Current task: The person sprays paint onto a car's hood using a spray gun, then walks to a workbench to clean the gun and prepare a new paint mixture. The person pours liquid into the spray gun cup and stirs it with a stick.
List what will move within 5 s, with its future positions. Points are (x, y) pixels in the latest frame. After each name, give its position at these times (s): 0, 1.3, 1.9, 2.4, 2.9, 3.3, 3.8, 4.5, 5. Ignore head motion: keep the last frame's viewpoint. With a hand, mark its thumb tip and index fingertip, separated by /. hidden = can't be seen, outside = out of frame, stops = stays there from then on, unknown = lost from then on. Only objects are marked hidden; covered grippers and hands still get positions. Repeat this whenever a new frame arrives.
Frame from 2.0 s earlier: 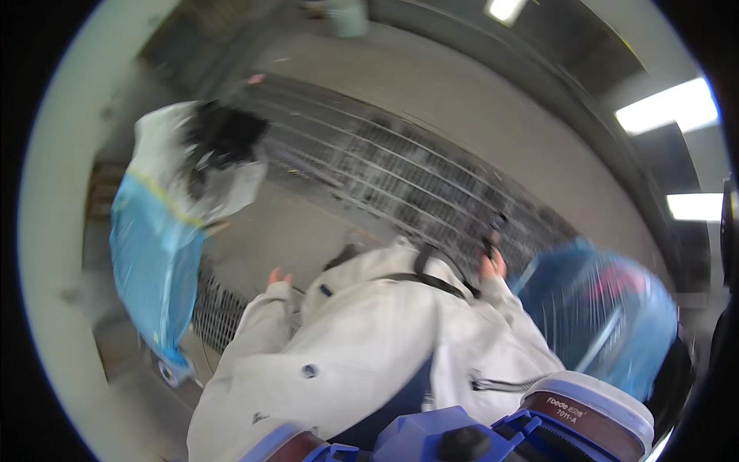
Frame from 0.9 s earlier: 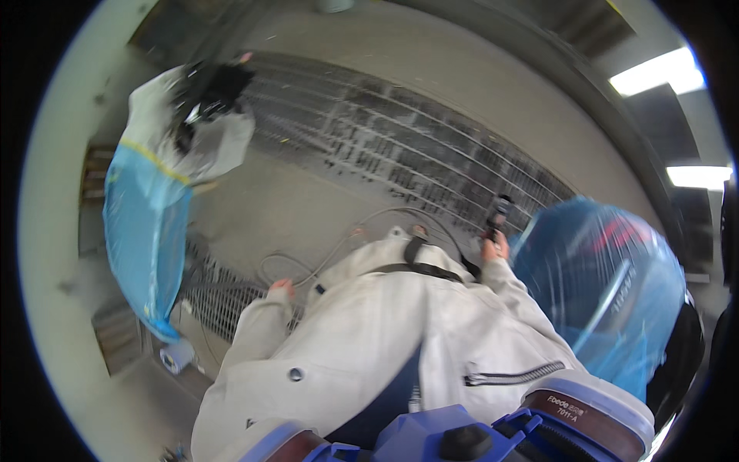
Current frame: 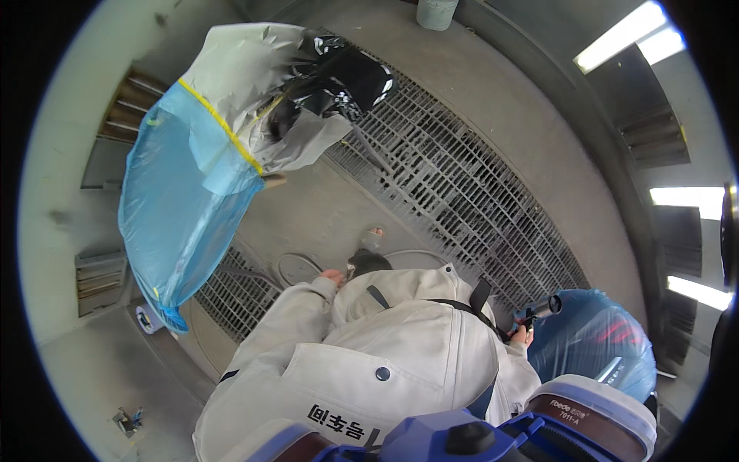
spray gun with silver metal cup: (532, 314) (504, 350) (403, 424) (312, 459) outside outside outside outside outside
black round cup lid: (555, 304) (538, 347) (426, 442) outside outside outside outside outside outside
grey air hose: (410, 252) (422, 242) (424, 292) (347, 417) outside outside outside outside outside
left hand: (342, 274)/(340, 273) (311, 285)/(308, 287) (317, 255)/(316, 254) (330, 258)/(334, 255) (379, 354)/(384, 350) (369, 447)/(372, 447) outside outside outside
right hand: (520, 328)/(522, 319) (486, 359)/(496, 346) (387, 419)/(400, 414) (310, 456)/(315, 456) outside outside outside outside outside

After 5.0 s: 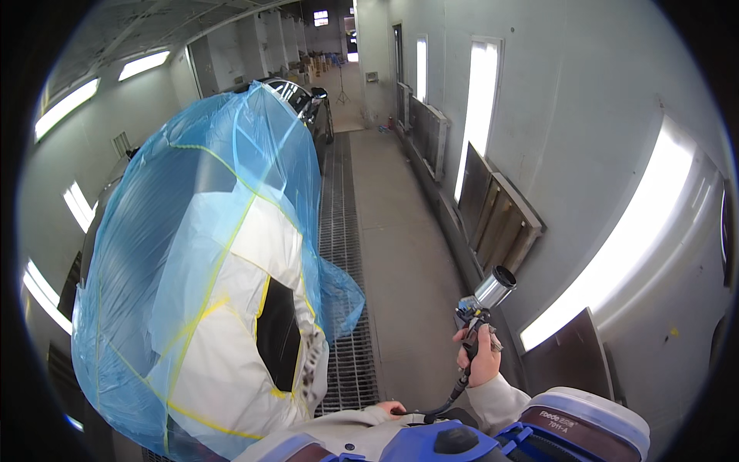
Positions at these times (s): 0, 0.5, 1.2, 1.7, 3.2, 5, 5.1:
spray gun with silver metal cup: (477, 310) (472, 259) (459, 248) (455, 275) (454, 315) (438, 312) (437, 312)
black round cup lid: (505, 277) (469, 236) (448, 227) (442, 257) (436, 307) (424, 299) (423, 299)
grey air hose: (439, 410) hidden hidden (388, 422) (317, 448) hidden hidden
left hand: (404, 420)/(404, 413) (389, 360)/(385, 359) (415, 378)/(411, 376) (452, 277)/(430, 254) (444, 325)/(425, 292) (440, 311)/(417, 286) (438, 310)/(416, 285)
right hand: (486, 326)/(469, 330) (477, 269)/(468, 271) (466, 253)/(456, 250) (457, 285)/(446, 274) (457, 324)/(435, 316) (442, 325)/(424, 314) (442, 324)/(425, 313)

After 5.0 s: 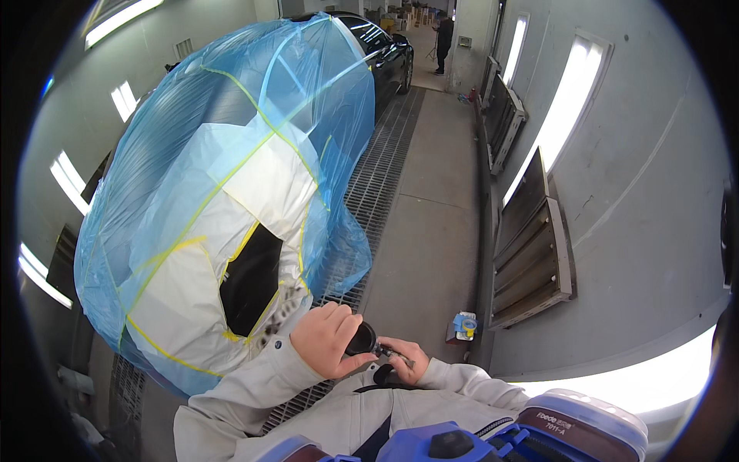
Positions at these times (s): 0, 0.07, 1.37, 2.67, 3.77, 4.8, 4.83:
spray gun with silver metal cup: (382, 351) (382, 351) (368, 363) (402, 284) (357, 341) (357, 373) (358, 374)
black round cup lid: (360, 338) (360, 338) (342, 337) (415, 236) (359, 310) (361, 351) (362, 352)
grey air hose: hidden hidden (191, 445) (417, 372) (195, 437) stops
left hand: (373, 359)/(360, 319) (372, 358)/(360, 318) (372, 340)/(339, 307) (225, 300)/(283, 268) (372, 312)/(357, 297) (388, 354)/(383, 331) (390, 356)/(386, 333)
right hand: (389, 359)/(378, 338) (389, 359)/(378, 338) (361, 367)/(357, 345) (421, 292)/(387, 298) (393, 322)/(384, 291) (363, 359)/(356, 332) (365, 359)/(357, 333)

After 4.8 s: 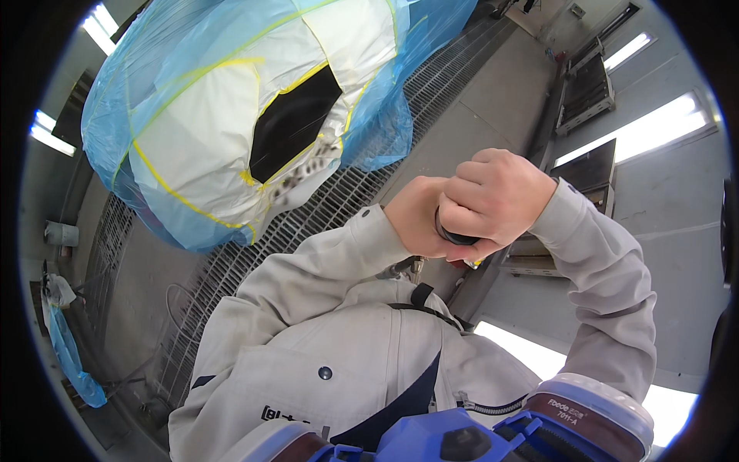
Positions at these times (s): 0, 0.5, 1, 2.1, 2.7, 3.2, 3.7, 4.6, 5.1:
spray gun with silver metal cup: (423, 256) (418, 224) (410, 228) (412, 223) (408, 225) (403, 224) (395, 216) (315, 227) (309, 256)
black round cup lid: (457, 231) (440, 195) (435, 207) (435, 207) (432, 206) (446, 180) (416, 199) (289, 225) (289, 228)
left hand: (467, 248)/(476, 221) (455, 218)/(449, 192) (447, 226)/(444, 199) (439, 223)/(433, 184) (439, 230)/(439, 199) (422, 220)/(424, 199) (432, 224)/(428, 190) (331, 228)/(312, 197) (325, 232)/(310, 204)
right hand: (452, 242)/(465, 207) (452, 217)/(440, 175) (447, 225)/(437, 190) (437, 230)/(443, 203) (446, 230)/(437, 189) (453, 209)/(440, 157) (434, 220)/(416, 179) (313, 236)/(275, 209) (301, 245)/(280, 218)

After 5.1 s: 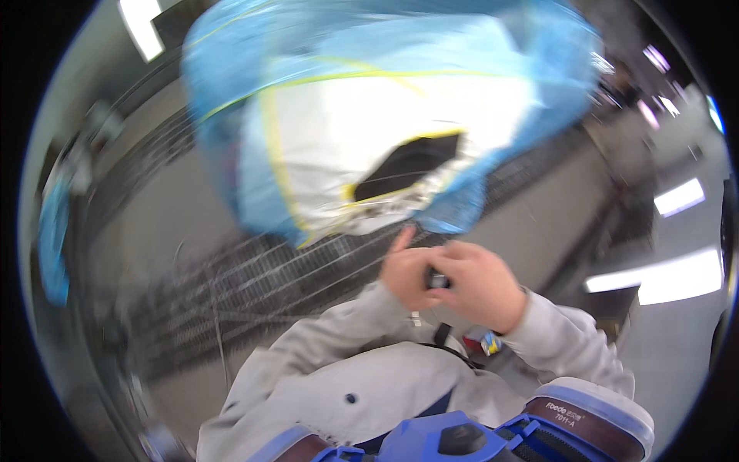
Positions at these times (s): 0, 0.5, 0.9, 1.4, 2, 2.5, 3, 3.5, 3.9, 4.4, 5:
spray gun with silver metal cup: (420, 303) (439, 300) (444, 309) (487, 308) (523, 289) (515, 350) (485, 418) outside outside outside outside
black round cup lid: (438, 277) (450, 284) (444, 287) (478, 272) (521, 253) (532, 315) (506, 389) outside outside outside outside
grey air hose: (338, 287) (338, 287) (338, 287) (479, 345) (511, 345) (481, 383) (443, 429) outside outside outside outside
left hand: (444, 288)/(444, 260) (461, 292)/(468, 271) (459, 291)/(473, 269) (498, 282)/(510, 252) (537, 275)/(537, 232) (527, 343)/(562, 310) (494, 414)/(529, 403) outside outside outside outside
right hand: (440, 296)/(435, 265) (480, 300)/(505, 266) (445, 335)/(458, 317) (442, 324)/(445, 308) (477, 336)/(472, 334) (441, 363)/(442, 361) (417, 393)/(420, 392) (349, 460)/(354, 458) (228, 440)/(223, 434) (187, 420)/(183, 413) outside

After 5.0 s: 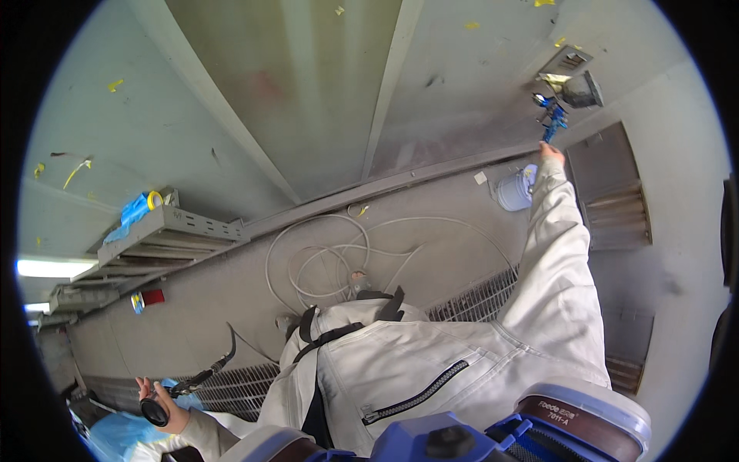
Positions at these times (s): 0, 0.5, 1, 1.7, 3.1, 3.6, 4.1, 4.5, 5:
spray gun with silver metal cup: (174, 393) (203, 412) (175, 381) (157, 406) (115, 399) (93, 389) (68, 382) stops
black round cup lid: (154, 412) (183, 435) (148, 400) (151, 425) (119, 410) (92, 391) (67, 384) stops
blue spray gun with grey cup: (562, 104) (555, 103) (578, 114) (274, 286) (78, 345) (62, 348) (54, 346) (54, 351) hidden
grey air hose: (232, 341) (232, 346) (248, 326) (160, 358) hidden hidden hidden hidden hidden
left hand: (154, 386)/(143, 384) (185, 407)/(170, 410) (153, 373)/(143, 368) (149, 405)/(138, 404) (115, 399)/(113, 404) (90, 384)/(89, 387) (65, 377)/(64, 379) unknown
right hand: (538, 141)/(541, 148) (541, 116)/(538, 120) (561, 138)/(562, 144) (344, 286)/(346, 285) (105, 328)/(106, 327) (86, 331)/(86, 332) (71, 337)/(71, 337) (65, 345)/(64, 344) (59, 353)/(59, 353)

